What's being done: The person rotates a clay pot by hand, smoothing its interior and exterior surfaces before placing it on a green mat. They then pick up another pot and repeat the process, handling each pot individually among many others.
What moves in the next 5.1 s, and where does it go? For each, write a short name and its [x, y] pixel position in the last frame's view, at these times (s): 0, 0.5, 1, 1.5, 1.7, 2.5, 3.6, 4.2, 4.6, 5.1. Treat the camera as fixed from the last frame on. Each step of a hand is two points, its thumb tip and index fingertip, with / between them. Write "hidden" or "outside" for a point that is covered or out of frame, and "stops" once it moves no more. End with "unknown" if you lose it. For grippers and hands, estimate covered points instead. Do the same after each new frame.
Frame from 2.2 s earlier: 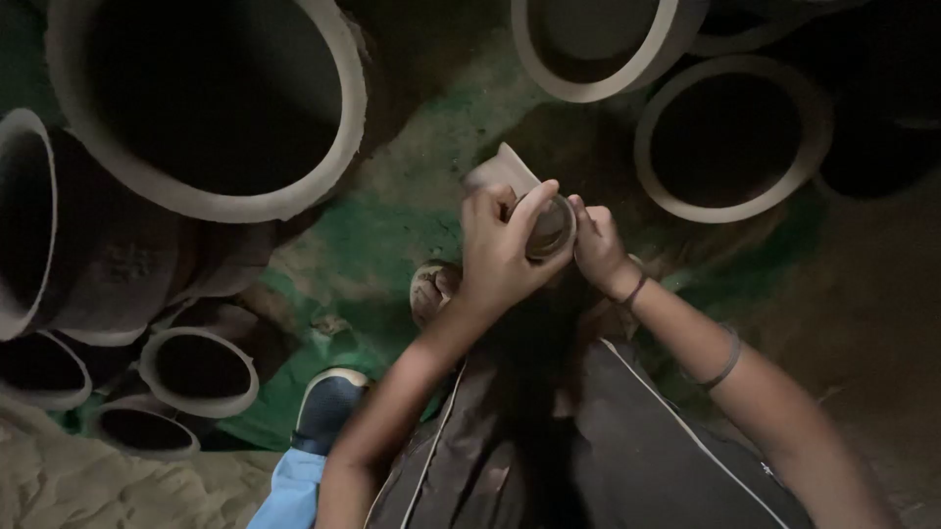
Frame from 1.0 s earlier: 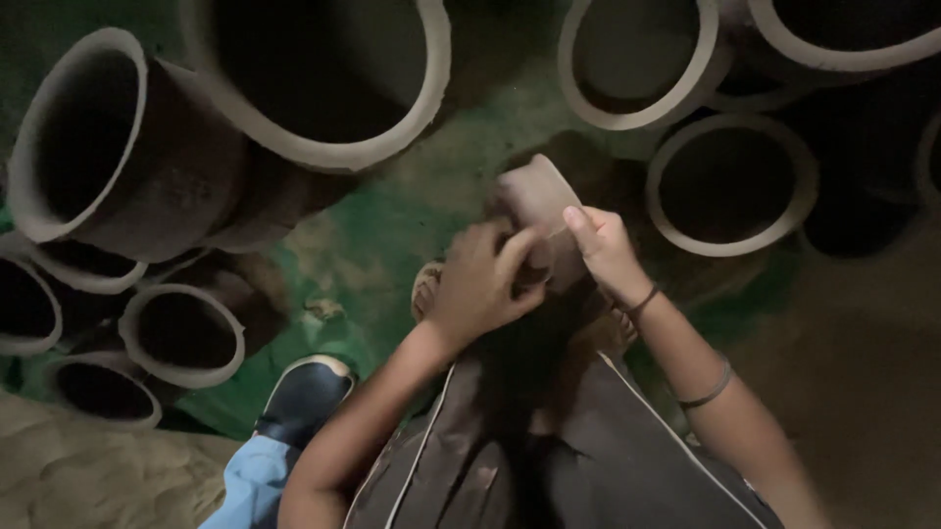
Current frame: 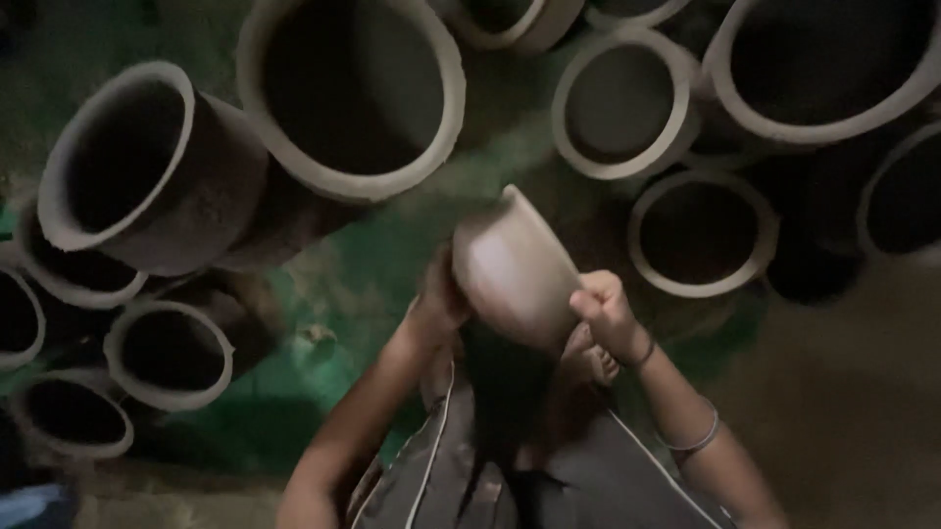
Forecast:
wide-rimmed clay pot: [515, 272] [538, 262] [536, 260] [533, 258] [536, 252] [525, 254] [530, 256] [534, 260] [520, 267] [524, 273]
metal ring scraper: [508, 274] [519, 262] [555, 257] [555, 252] [550, 252] [498, 292] [501, 250] [514, 236] [509, 235] [503, 233]
left hand: [450, 230]/[464, 222] [544, 275]/[527, 224] [568, 277]/[572, 226] [572, 273]/[575, 223] [568, 270]/[569, 223] [513, 310]/[513, 260] [520, 306]/[537, 283] [524, 231]/[527, 198] [479, 214]/[486, 215] [517, 232]/[529, 197]
right hand: [574, 297]/[561, 303] [564, 241]/[543, 266] [593, 237]/[534, 246] [592, 236]/[541, 240] [579, 228]/[547, 251] [536, 243]/[553, 272] [582, 222]/[544, 230] [565, 220]/[537, 226] [563, 243]/[538, 243] [550, 280]/[543, 303]

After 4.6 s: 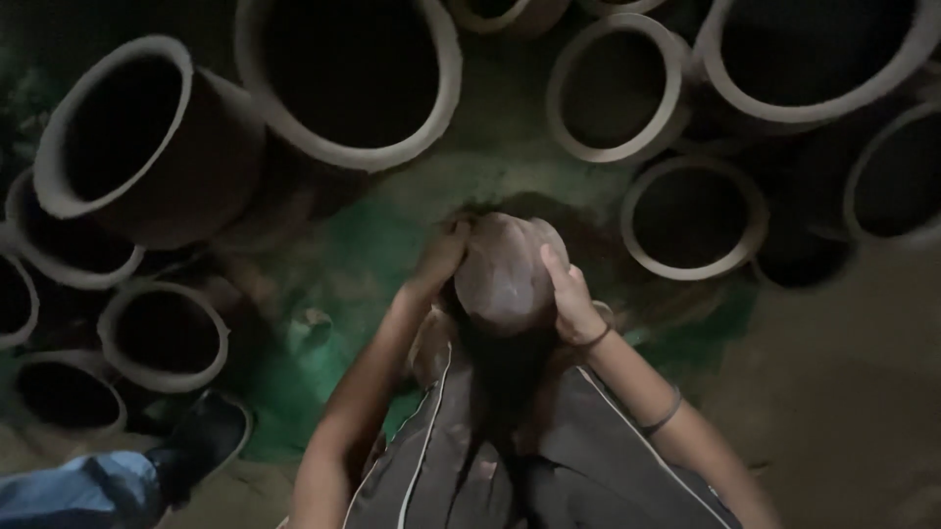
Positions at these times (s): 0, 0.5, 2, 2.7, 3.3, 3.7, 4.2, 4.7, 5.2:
wide-rimmed clay pot: [507, 272] [506, 278] [505, 291] [516, 272] [504, 290] [520, 277] [525, 286] [496, 293] [530, 269]
metal ring scraper: [496, 240] [489, 238] [467, 260] [491, 266] [467, 246] [495, 263] hidden hidden hidden
left hand: [466, 220]/[473, 222] [503, 236]/[514, 202] [473, 255]/[481, 231] [498, 316]/[513, 289] [478, 245]/[483, 226] [486, 293]/[490, 258] [534, 287]/[550, 255] [469, 224]/[492, 193] [568, 348]/[592, 330]
right hand: [548, 248]/[524, 248] [537, 284]/[530, 307] [555, 266]/[524, 273] [566, 243]/[520, 251] [550, 258]/[524, 260] [574, 251]/[524, 261] [549, 284]/[528, 296] [553, 381]/[559, 364] [607, 295]/[566, 278]

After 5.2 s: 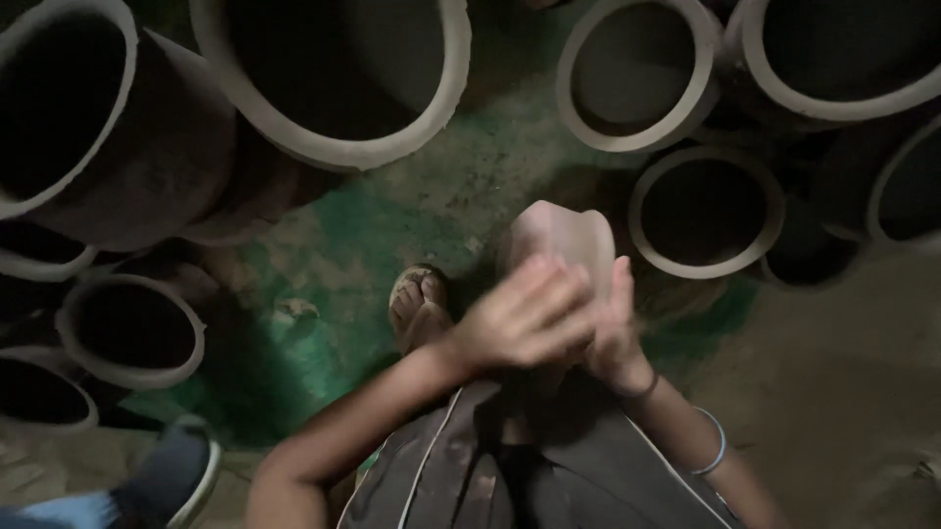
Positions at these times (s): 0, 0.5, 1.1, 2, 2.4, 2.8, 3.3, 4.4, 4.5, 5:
wide-rimmed clay pot: [559, 264] [516, 305] [536, 290] outside outside outside stops
wide-rimmed clay pot: [106, 125] [106, 125] [106, 125] [106, 125] [106, 125] [106, 125] [69, 98] [497, 263] [496, 266] [499, 248]
metal ring scraper: hidden hidden hidden hidden hidden [307, 269] hidden [427, 253] [443, 246] [435, 257]
left hand: [578, 341]/[608, 325] [471, 232]/[496, 211] [487, 268]/[500, 221] [473, 261]/[470, 226] [472, 261]/[464, 237] [332, 259]/[285, 234] [94, 170]/[112, 156] [422, 256]/[418, 226] [438, 229]/[448, 200] [575, 285]/[566, 274]
right hand: [619, 285]/[574, 264] [566, 375]/[574, 362] [546, 334]/[534, 316] outside outside [555, 227]/[548, 188] [534, 266]/[533, 237] [463, 323]/[475, 316] [469, 326]/[478, 320] [517, 303]/[520, 297]

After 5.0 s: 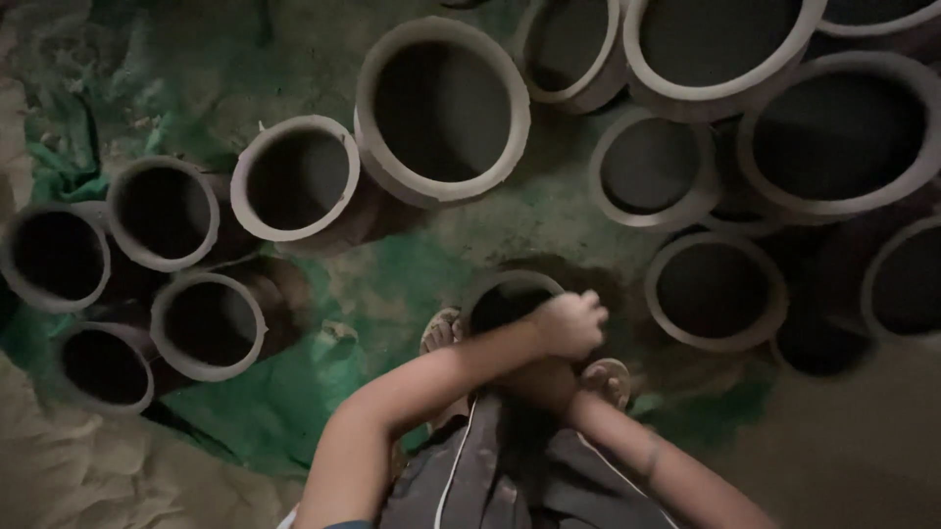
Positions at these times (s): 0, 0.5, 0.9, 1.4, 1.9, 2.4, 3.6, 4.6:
wide-rimmed clay pot: [520, 316] [516, 327] [517, 327] [512, 339] [512, 333] [512, 343] [517, 361] [547, 354]
metal ring scraper: [468, 308] [460, 317] [526, 279] [491, 305] [457, 330] hidden [507, 296] [558, 319]
left hand: [586, 351]/[578, 341] [472, 318]/[453, 291] [533, 282]/[550, 271] [583, 352]/[578, 340] [467, 331]/[450, 301] [575, 342]/[574, 333] [502, 306]/[526, 278] [573, 315]/[567, 301]
right hand: [532, 369]/[535, 364] [492, 389]/[503, 369] [492, 374]/[497, 369] [550, 360]/[553, 355] [475, 382]/[490, 374] [498, 387]/[503, 386] [533, 399]/[558, 390] [599, 334]/[561, 314]

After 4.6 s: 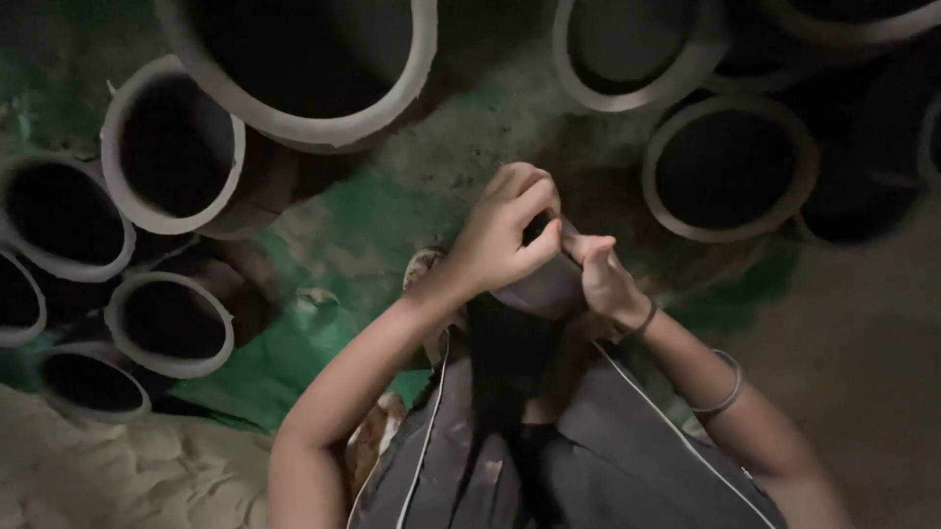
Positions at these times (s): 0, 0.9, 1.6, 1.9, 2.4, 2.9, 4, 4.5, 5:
wide-rimmed clay pot: [537, 264] [530, 228] [518, 222] [524, 225] [526, 259] [520, 269] stops
metal ring scraper: [537, 228] [541, 225] [437, 265] [488, 268] [475, 260] [478, 270] [492, 262] [504, 254] [486, 247]
left hand: [555, 220]/[546, 203] [564, 248]/[557, 187] [456, 290]/[439, 233] [501, 286]/[500, 229] [489, 278]/[446, 234] [490, 291]/[487, 237] [515, 274]/[500, 230] [528, 272]/[507, 222] [522, 271]/[503, 223]
right hand: [592, 236]/[547, 213] [578, 201]/[525, 218] [556, 204]/[555, 239] [548, 212]/[547, 237] [571, 211]/[535, 227] [567, 226]/[534, 234] [555, 226]/[527, 241] [553, 230]/[526, 238] [552, 243]/[528, 257]

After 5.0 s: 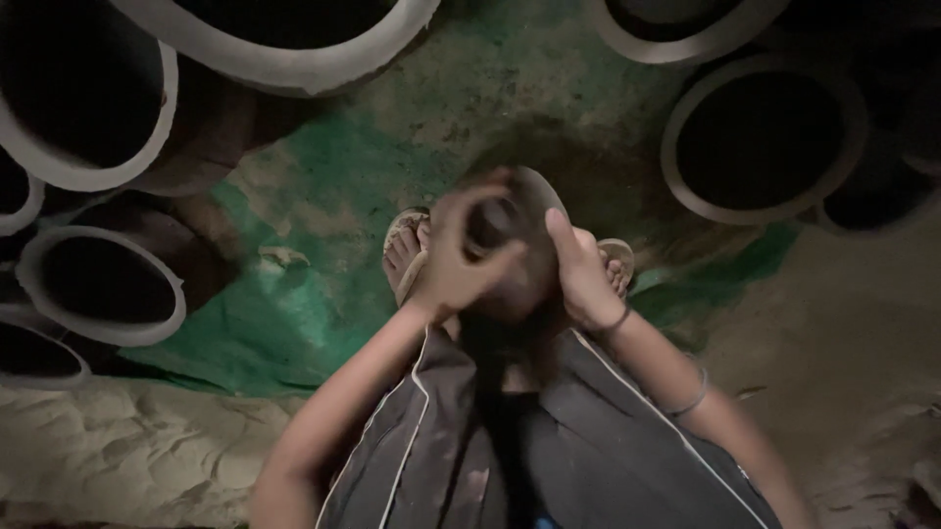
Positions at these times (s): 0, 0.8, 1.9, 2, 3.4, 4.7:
wide-rimmed clay pot: [515, 242] [519, 205] [526, 201] [524, 201] [549, 173] [513, 189]
metal ring scraper: [491, 225] [477, 244] [517, 223] [526, 222] [483, 218] [445, 248]
left hand: [530, 253]/[513, 198] [504, 261]/[483, 203] [540, 241]/[524, 185] [548, 240]/[530, 184] [495, 249]/[487, 179] [457, 259]/[445, 214]
right hand: [559, 217]/[530, 229] [554, 206]/[555, 233] [550, 206]/[551, 232] [555, 204]/[542, 228] [567, 144]/[563, 176] [539, 171]/[556, 198]

